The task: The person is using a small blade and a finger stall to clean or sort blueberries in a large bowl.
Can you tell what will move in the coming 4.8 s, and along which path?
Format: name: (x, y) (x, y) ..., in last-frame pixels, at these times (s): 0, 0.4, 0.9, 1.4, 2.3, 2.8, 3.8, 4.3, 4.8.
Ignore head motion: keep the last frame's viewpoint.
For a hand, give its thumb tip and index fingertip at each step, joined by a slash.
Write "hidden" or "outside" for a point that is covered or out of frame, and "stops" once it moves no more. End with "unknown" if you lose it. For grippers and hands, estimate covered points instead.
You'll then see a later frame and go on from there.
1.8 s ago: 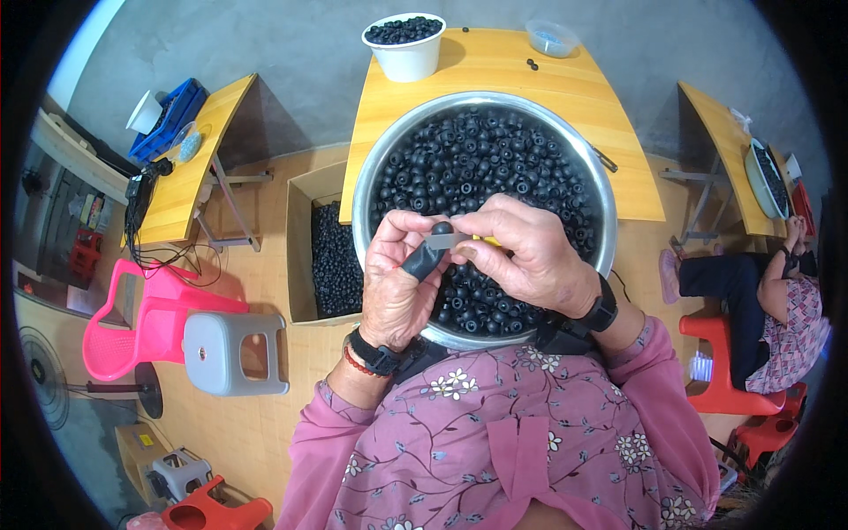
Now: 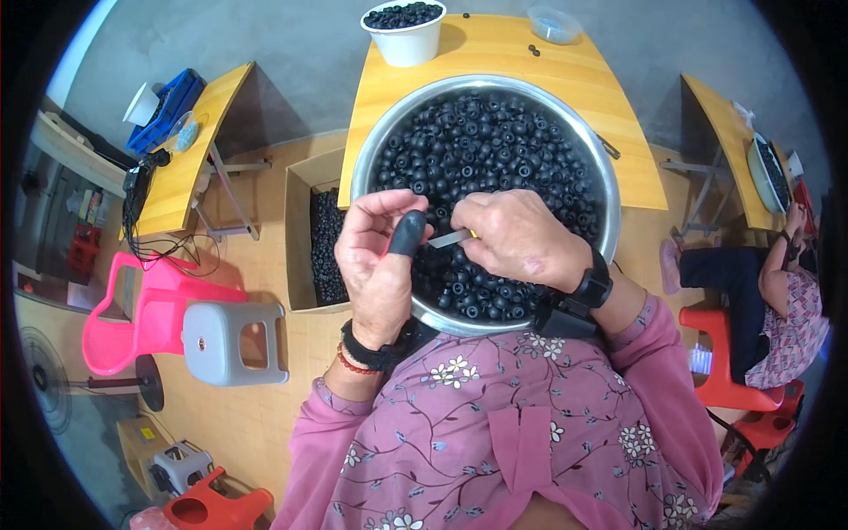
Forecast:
small yellow-handled blade: (462, 236) (497, 205) (495, 212) (490, 218) (468, 226) (468, 226) (493, 197) (490, 198) (488, 204)
dark blueberry: hidden (461, 213) (455, 225) (462, 234) (441, 217) (441, 217) (359, 204) hidden hidden
left hand: (410, 216)/(402, 195) (416, 217)/(419, 198) (436, 232)/(442, 212) (442, 237)/(442, 225) (422, 224)/(424, 211) (420, 226)/(426, 213) (338, 213)/(350, 197) (347, 214)/(338, 190) (397, 261)/(415, 235)
right hand: (471, 239)/(473, 229) (470, 219)/(473, 202) (469, 231)/(467, 214) (471, 233)/(479, 228) (465, 229)/(458, 219) (466, 230)/(455, 219) (475, 211)/(477, 196) (473, 211)/(477, 197) (470, 215)/(471, 202)

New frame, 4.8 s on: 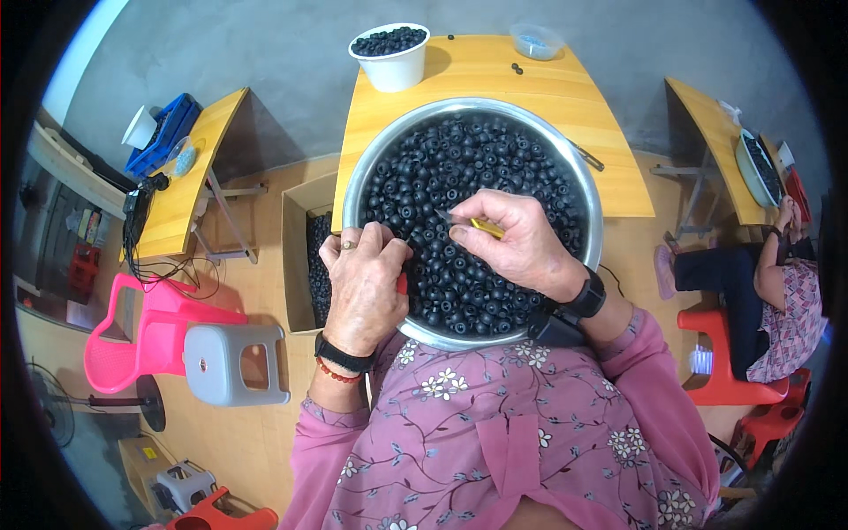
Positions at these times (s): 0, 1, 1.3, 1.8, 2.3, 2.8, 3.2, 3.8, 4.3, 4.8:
small yellow-handled blade: (472, 223) (474, 235) (474, 244) (483, 225) (472, 243) (483, 218) (484, 223) (482, 229) (472, 235) (469, 240)
left hand: (388, 281)/(405, 255) (438, 261)/(431, 237) (440, 260)/(429, 241) (421, 250)/(420, 236) (430, 259)/(426, 241) (282, 240)/(275, 228) (395, 268)/(394, 251) (421, 278)/(441, 252) (438, 259)/(431, 230) (441, 258)/(437, 232)
right hand: (455, 234)/(456, 222) (460, 254)/(453, 234) (458, 259)/(453, 246) (460, 244)/(465, 234) (454, 262)/(456, 254) (461, 226)/(465, 224) (460, 228)/(464, 225) (457, 232)/(461, 229) (455, 247)/(457, 233) (454, 254)/(450, 240)

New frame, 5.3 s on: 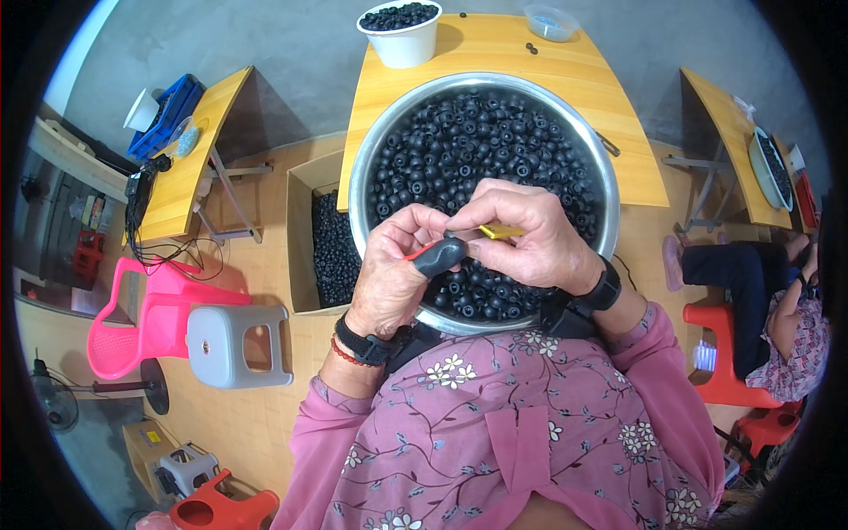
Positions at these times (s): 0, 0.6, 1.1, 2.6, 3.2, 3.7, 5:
small yellow-handled blade: (481, 232) (485, 225) (490, 222) (466, 212) (457, 228) (456, 231) (487, 218)
dark blueberry: (453, 238) (456, 229) (458, 234) (444, 223) (440, 220) (441, 221) (459, 235)
left hand: (451, 246)/(447, 222) (437, 234)/(450, 218) (445, 234)/(452, 223) (422, 228)/(432, 216) (421, 228)/(427, 216) (424, 230)/(428, 217) (448, 245)/(444, 230)
right hand: (471, 243)/(460, 228) (468, 237)/(473, 225) (469, 229)/(477, 228) (473, 219)/(460, 205) (464, 233)/(450, 216) (466, 235)/(448, 216) (471, 228)/(476, 231)

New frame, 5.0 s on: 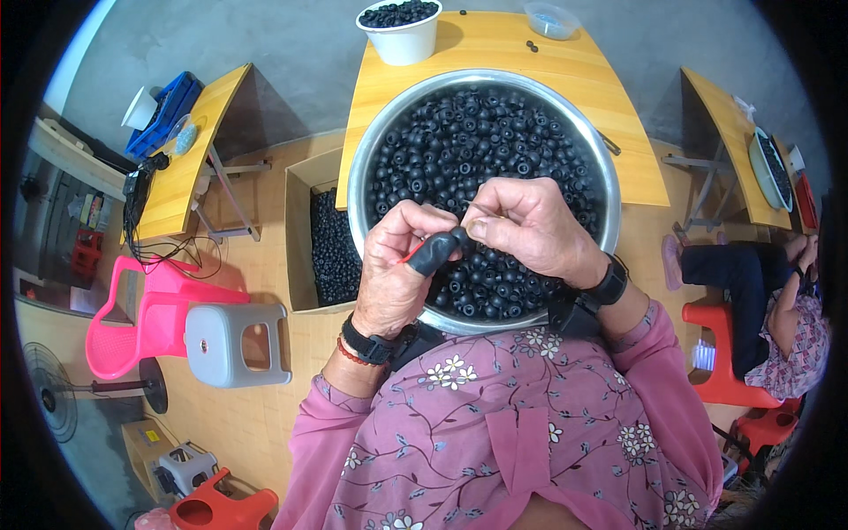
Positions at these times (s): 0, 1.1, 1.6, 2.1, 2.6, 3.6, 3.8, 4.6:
small yellow-handled blade: (488, 217) (485, 222) (463, 222) (459, 229) (457, 230) (482, 219) (486, 220) (465, 226)
dark blueberry: (458, 235) (459, 240) (435, 223) (441, 220) (442, 220) (451, 230) (457, 235) (443, 221)
left hand: (448, 244)/(444, 229) (439, 236)/(439, 228) (417, 225)/(424, 214) (420, 231)/(422, 216) (420, 231)/(421, 218) (434, 237)/(426, 222) (444, 241)/(437, 226) (425, 230)/(422, 217)
right hand: (471, 227)/(476, 230) (469, 232)/(472, 230) (469, 226)/(454, 215) (467, 229)/(448, 210) (465, 231)/(447, 210) (464, 229)/(466, 225) (467, 230)/(474, 231) (469, 227)/(450, 212)

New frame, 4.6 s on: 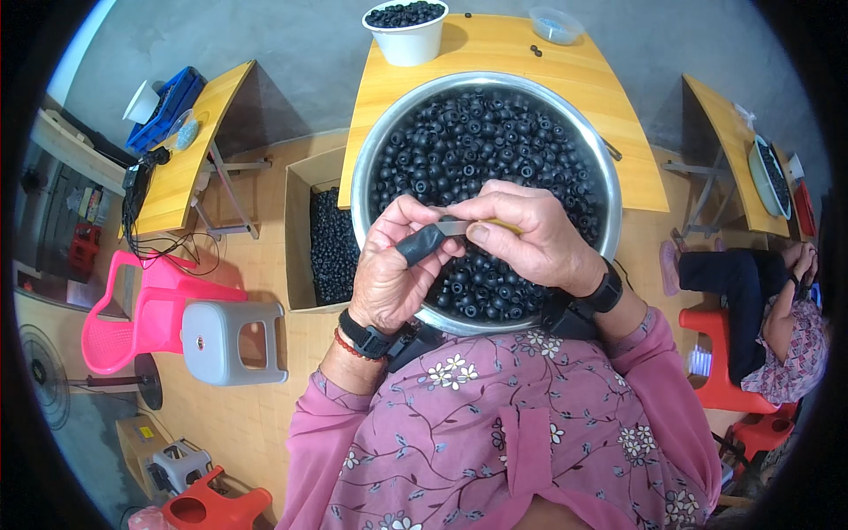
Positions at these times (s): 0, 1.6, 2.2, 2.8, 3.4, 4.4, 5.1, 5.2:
small yellow-handled blade: (469, 227) (466, 236) (497, 223) (495, 223) (471, 194) (464, 217) (489, 226) (489, 226)
dark blueberry: hidden hidden (466, 226) (462, 240) (446, 223) (445, 232) (454, 226) (454, 225)
left hand: (429, 231)/(426, 217) (293, 223)/(285, 208) (445, 230)/(459, 212) (455, 240)/(455, 227) (435, 230)/(441, 212) (429, 235)/(432, 221) (432, 230)/(441, 211) (436, 230)/(444, 213)
right hand: (472, 228)/(454, 212) (466, 244)/(467, 232) (473, 239)/(470, 218) (472, 235)/(476, 229) (483, 204)/(470, 197) (470, 228)/(464, 218) (470, 235)/(468, 218) (472, 236)/(470, 221)

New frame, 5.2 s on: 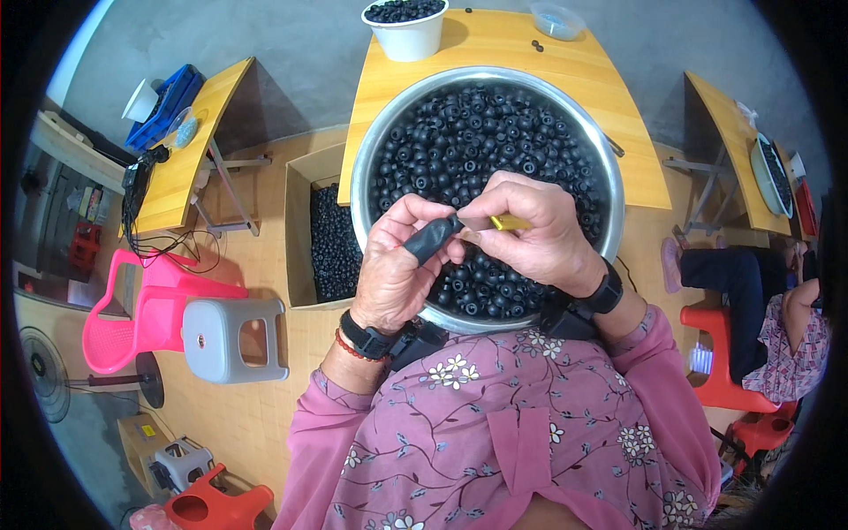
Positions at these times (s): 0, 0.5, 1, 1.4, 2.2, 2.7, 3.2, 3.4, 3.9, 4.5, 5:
small yellow-handled blade: (490, 223) (492, 228) (486, 217) (488, 228) (466, 224) (467, 224) (475, 205) (480, 194) (487, 202) (487, 203) (489, 211)
dark blueberry: (454, 221) (454, 221) (453, 220) (458, 232) (439, 215) (442, 213) (436, 221) (354, 194) hidden hidden hidden
left hand: (436, 227)/(444, 209) (443, 227)/(442, 215) (437, 226)/(433, 211) (440, 227)/(448, 219) (420, 220)/(422, 209) (420, 219)/(424, 208) (414, 223)/(415, 215) (335, 210)/(337, 185) (322, 203)/(308, 180) (428, 240)/(446, 216) (433, 224)/(438, 208)
right hand: (473, 233)/(471, 218) (477, 233)/(481, 225) (466, 237)/(471, 216) (470, 239)/(467, 222) (470, 226)/(457, 209) (470, 225)/(457, 209) (477, 211)/(472, 196) (479, 204)/(477, 190) (472, 216)/(474, 198) (474, 215)/(474, 198) (474, 229)/(472, 199)

